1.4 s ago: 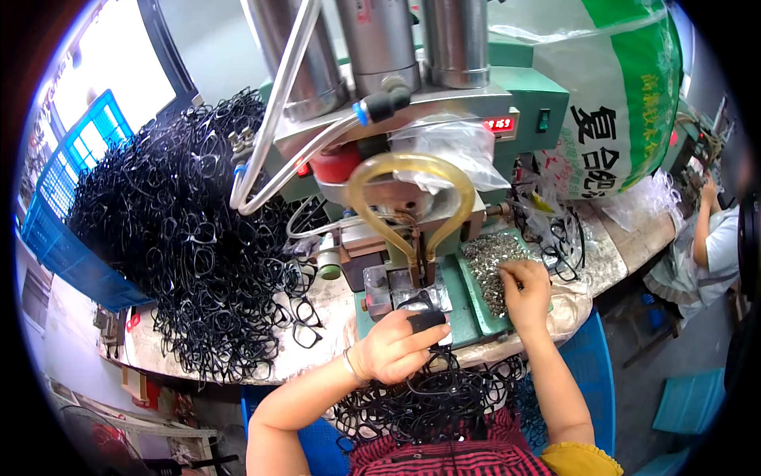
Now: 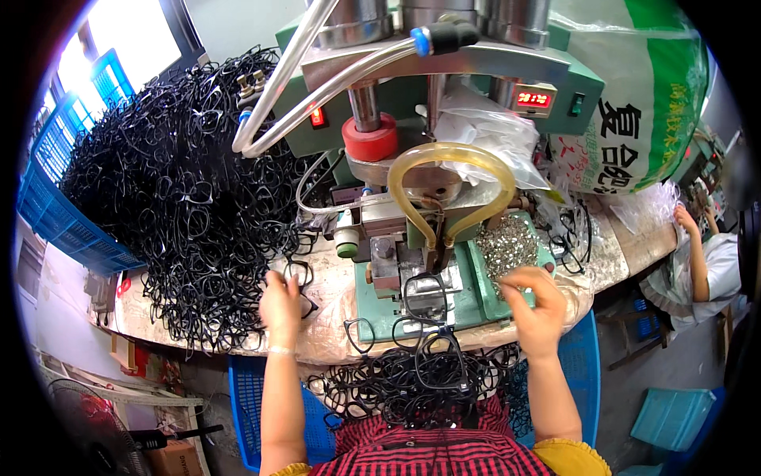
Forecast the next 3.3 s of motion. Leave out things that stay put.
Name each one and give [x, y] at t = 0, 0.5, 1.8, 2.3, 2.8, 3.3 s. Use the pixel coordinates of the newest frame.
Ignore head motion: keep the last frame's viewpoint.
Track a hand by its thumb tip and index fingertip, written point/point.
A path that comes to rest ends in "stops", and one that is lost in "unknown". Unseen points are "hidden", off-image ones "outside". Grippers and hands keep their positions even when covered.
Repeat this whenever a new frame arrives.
black eyeglass frame: [289, 276] [288, 292] [423, 306] stops
black eyeglass frame: [297, 303] [297, 303] [297, 303] [309, 275] [309, 278] [323, 271]
left hand: [294, 276]/[280, 283] [284, 290]/[296, 273] [283, 292]/[285, 282] [302, 284]/[308, 274] [295, 265]/[298, 269] [321, 270]/[340, 271]
right hand: [507, 290]/[508, 282] [439, 263]/[455, 230] [508, 250]/[510, 247] [530, 289]/[529, 283] [447, 261]/[463, 246] [450, 277]/[459, 239]

